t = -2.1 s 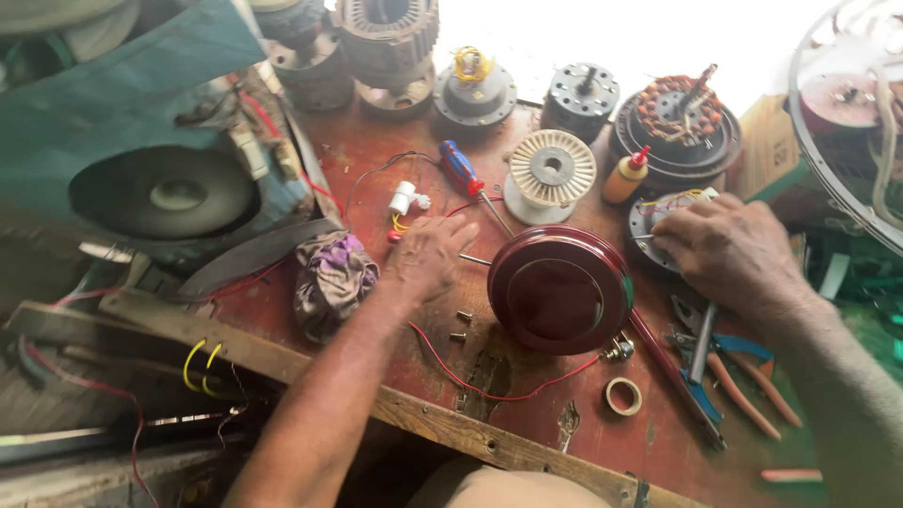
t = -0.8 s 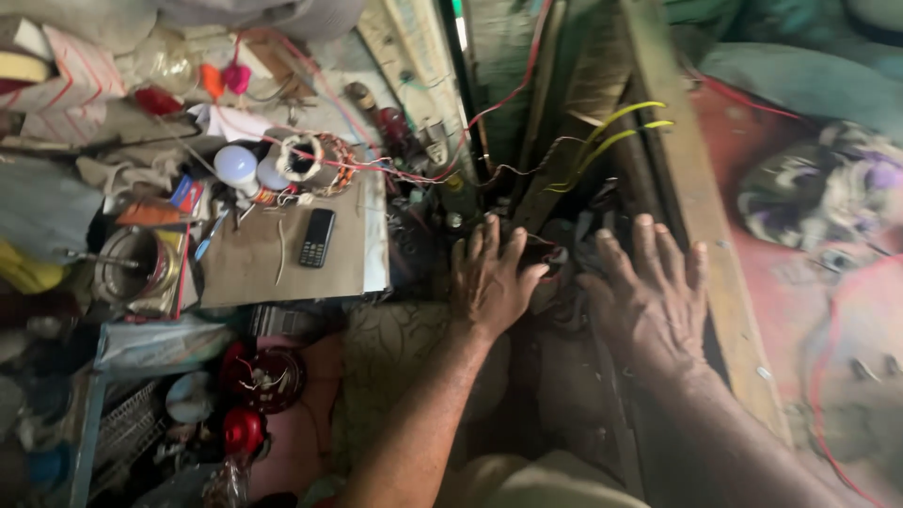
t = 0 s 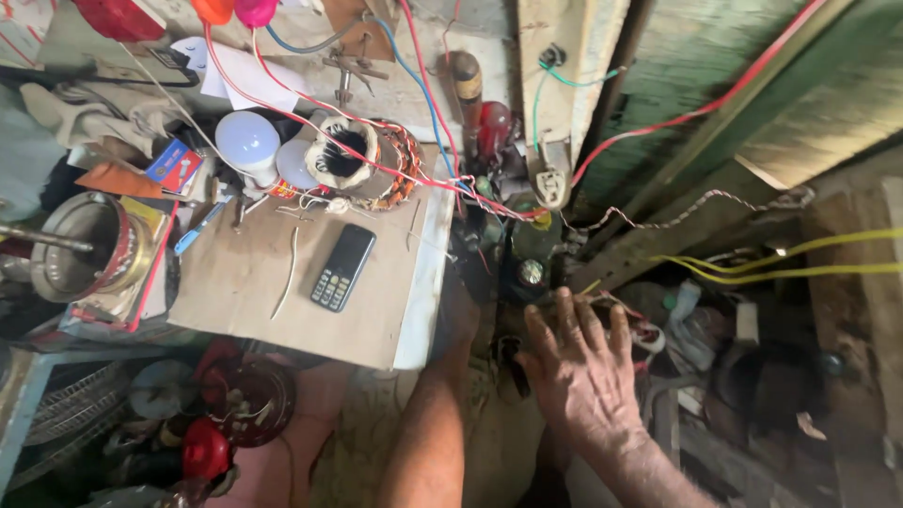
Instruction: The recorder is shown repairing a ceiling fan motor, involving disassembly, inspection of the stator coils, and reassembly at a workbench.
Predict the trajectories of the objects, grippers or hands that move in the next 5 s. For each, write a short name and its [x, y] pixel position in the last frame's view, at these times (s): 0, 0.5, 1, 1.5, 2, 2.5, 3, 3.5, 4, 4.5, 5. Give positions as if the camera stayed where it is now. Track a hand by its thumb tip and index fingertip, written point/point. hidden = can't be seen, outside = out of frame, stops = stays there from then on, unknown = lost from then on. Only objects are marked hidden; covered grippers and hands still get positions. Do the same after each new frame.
left hand: [470, 301]/[450, 280] [459, 346]/[456, 344] [575, 437]/[559, 424] unknown
right hand: [525, 357]/[535, 306] [528, 419]/[534, 371] [608, 443]/[581, 485] unknown

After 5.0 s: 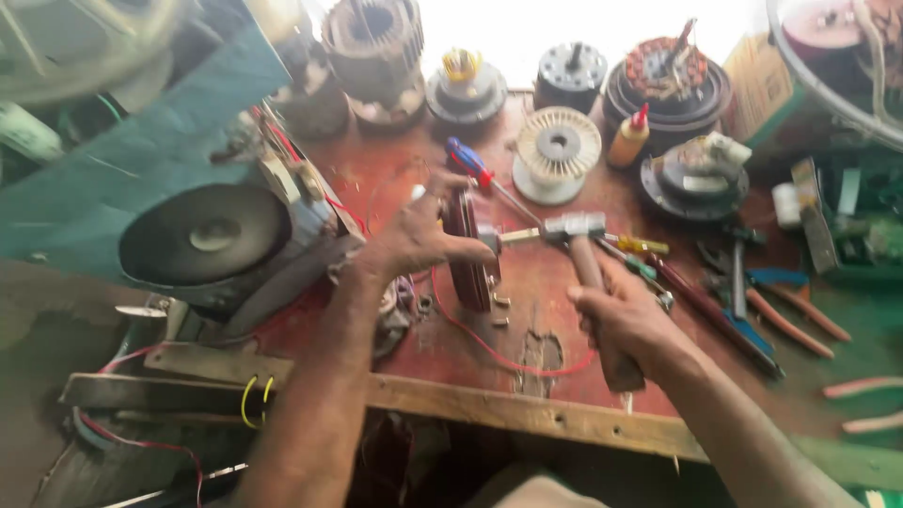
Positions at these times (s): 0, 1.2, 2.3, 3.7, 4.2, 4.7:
wooden-handled hammer: [593, 282] [679, 263] [658, 263] stops
maroon fan motor cover: [463, 251] [452, 260] [430, 255] [561, 301] [573, 299] [547, 284]
fan motor half with copper stator coils: [481, 246] [466, 253] [455, 244] [562, 261] [583, 253] [553, 212]
left hand: [489, 259]/[472, 181] [474, 263]/[446, 195] [456, 235]/[429, 196] [552, 275]/[533, 208] [600, 250]/[567, 206] [498, 175]/[522, 191]
right hand: [575, 299]/[582, 261] [640, 256]/[647, 255] [500, 227]/[491, 238] [605, 263]/[622, 244] [615, 265]/[613, 260] [617, 170]/[593, 162]

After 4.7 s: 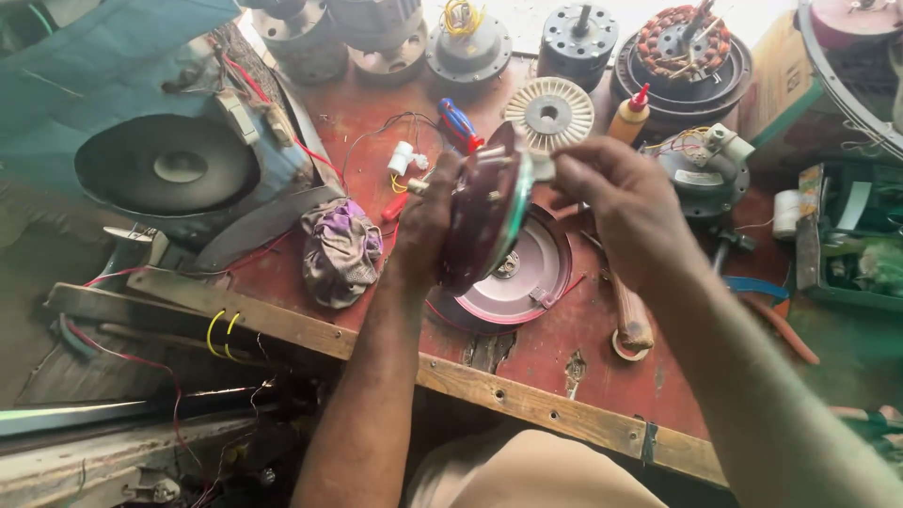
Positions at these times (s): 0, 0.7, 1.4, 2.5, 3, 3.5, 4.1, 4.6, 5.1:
fan motor half with copper stator coils: [487, 209] [411, 237] [388, 220] [381, 219] [385, 225] [397, 239] [415, 245] [426, 244] [372, 230]
small brass metal fitting: hidden hidden hidden hidden hidden [631, 301] [627, 311] [739, 289] [756, 251]
left hand: [446, 158]/[476, 177] [384, 215]/[449, 203] [390, 232]/[442, 225] [358, 209]/[404, 197] [368, 218]/[412, 206] [382, 220]/[430, 206] [396, 221]/[456, 211] [393, 221]/[448, 208] [349, 212]/[398, 192]
right hand: [564, 172]/[547, 158] [494, 270]/[508, 245] [464, 326]/[481, 257] [513, 269]/[509, 258] [570, 277]/[586, 254] [636, 306]/[643, 290] [623, 325]/[633, 305] [713, 295]/[732, 273] [577, 285]/[578, 270]

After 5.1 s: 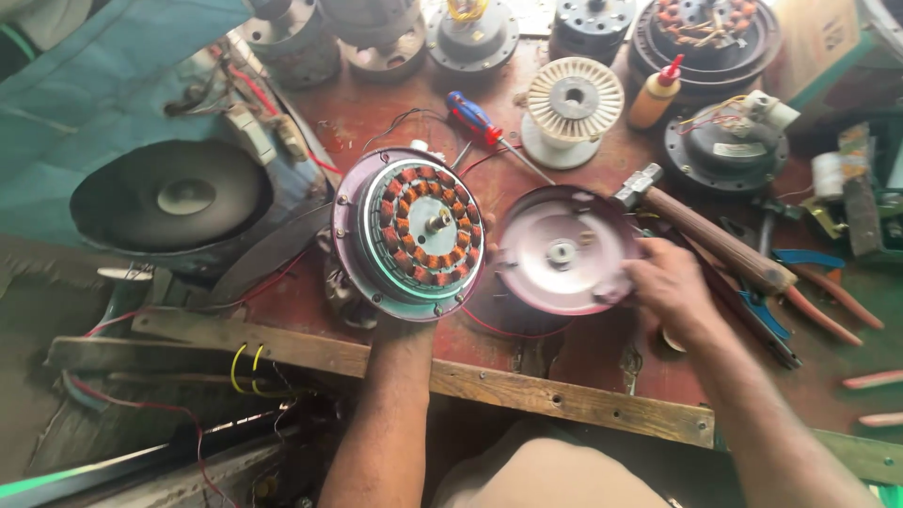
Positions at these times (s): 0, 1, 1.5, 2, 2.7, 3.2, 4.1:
maroon fan motor cover: [563, 253] [617, 268] stops
fan motor half with copper stator coils: [412, 233] [397, 234] [402, 228] [402, 243] [348, 297] [381, 295] [504, 214]
pair of small screws: hidden [490, 271] [523, 239] [575, 230] [591, 237] [603, 242] hidden
left hand: [383, 216]/[437, 187] [372, 201]/[421, 183] [399, 264]/[439, 255] [389, 281]/[428, 274] [359, 313]/[395, 302] [361, 279]/[397, 275] [508, 190]/[542, 211]
right hand: [626, 266]/[622, 250] [496, 288]/[496, 285] [529, 255]/[516, 251] [582, 240]/[574, 229] [461, 191]/[458, 190] [443, 220]/[453, 215] [595, 237]/[595, 231]

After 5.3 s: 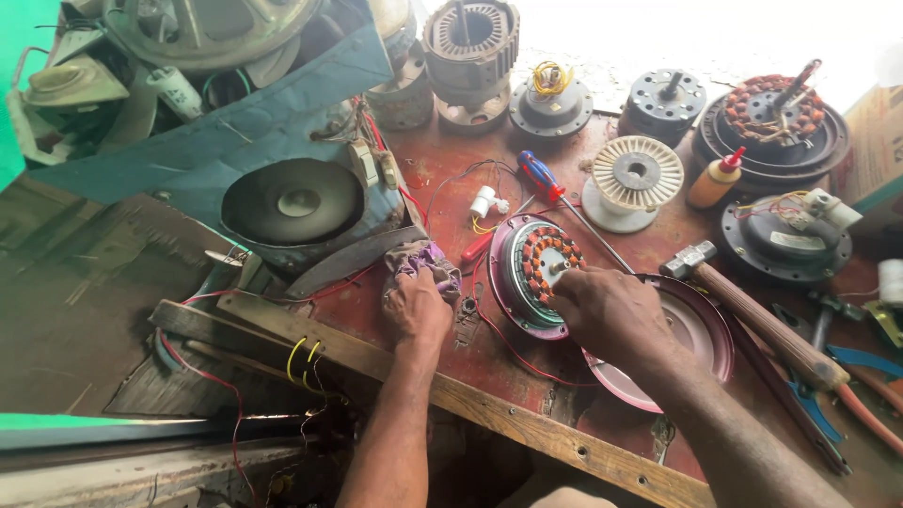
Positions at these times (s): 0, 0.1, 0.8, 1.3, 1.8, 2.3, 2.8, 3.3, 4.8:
purple and grey rag: [420, 275] [427, 277] [487, 114] [408, 70] [388, 86] [465, 137] [435, 237] hidden [428, 332]
left hand: [441, 296]/[427, 279] [438, 279]/[430, 266] [489, 147]/[477, 104] [469, 185]/[465, 176] [462, 184]/[460, 176] [459, 168]/[455, 162] [426, 227]/[424, 210] [415, 270]/[442, 247] [383, 284]/[406, 303]
right hand: [551, 300]/[562, 301] [539, 292]/[541, 285] [499, 122]/[492, 111] [422, 59]/[415, 42] [380, 72]/[373, 80] [487, 115]/[471, 142] [463, 208]/[451, 193] [444, 266]/[446, 225] [480, 367]/[459, 329]

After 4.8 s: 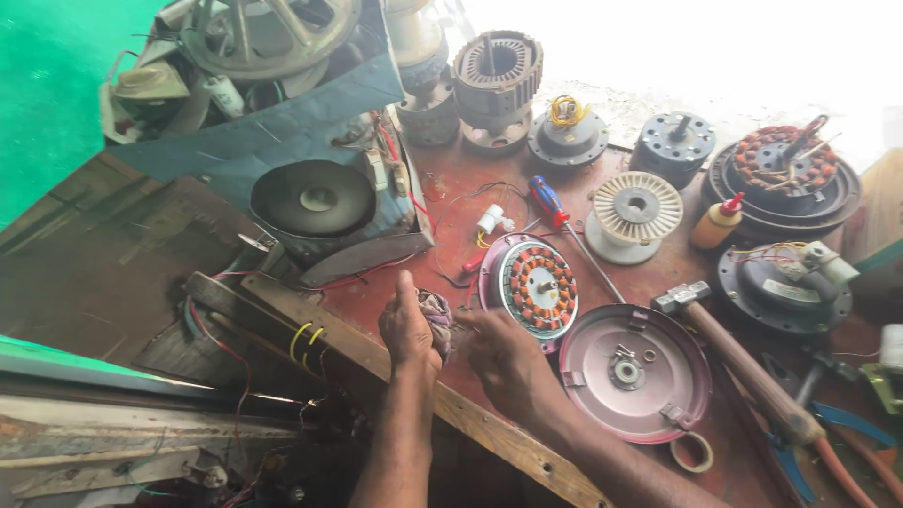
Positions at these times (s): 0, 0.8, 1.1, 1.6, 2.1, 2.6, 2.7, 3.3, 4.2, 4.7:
purple and grey rag: [435, 322] [619, 264] [663, 252] [695, 274] outside outside outside [675, 235] [455, 185] [455, 193]
left hand: [400, 270]/[418, 292] [594, 261]/[611, 239] [633, 245]/[643, 215] [694, 255]/[690, 234] outside [842, 375]/[895, 355] [870, 379]/outside [679, 245]/[690, 226] [453, 280]/[452, 278] [468, 291]/[467, 289]
right hand: [474, 356]/[460, 318] [635, 259]/[625, 264] [676, 275]/[692, 232] [706, 258]/[703, 243] outside outside outside [687, 261]/[689, 229] [470, 183]/[459, 157] [454, 221]/[443, 222]

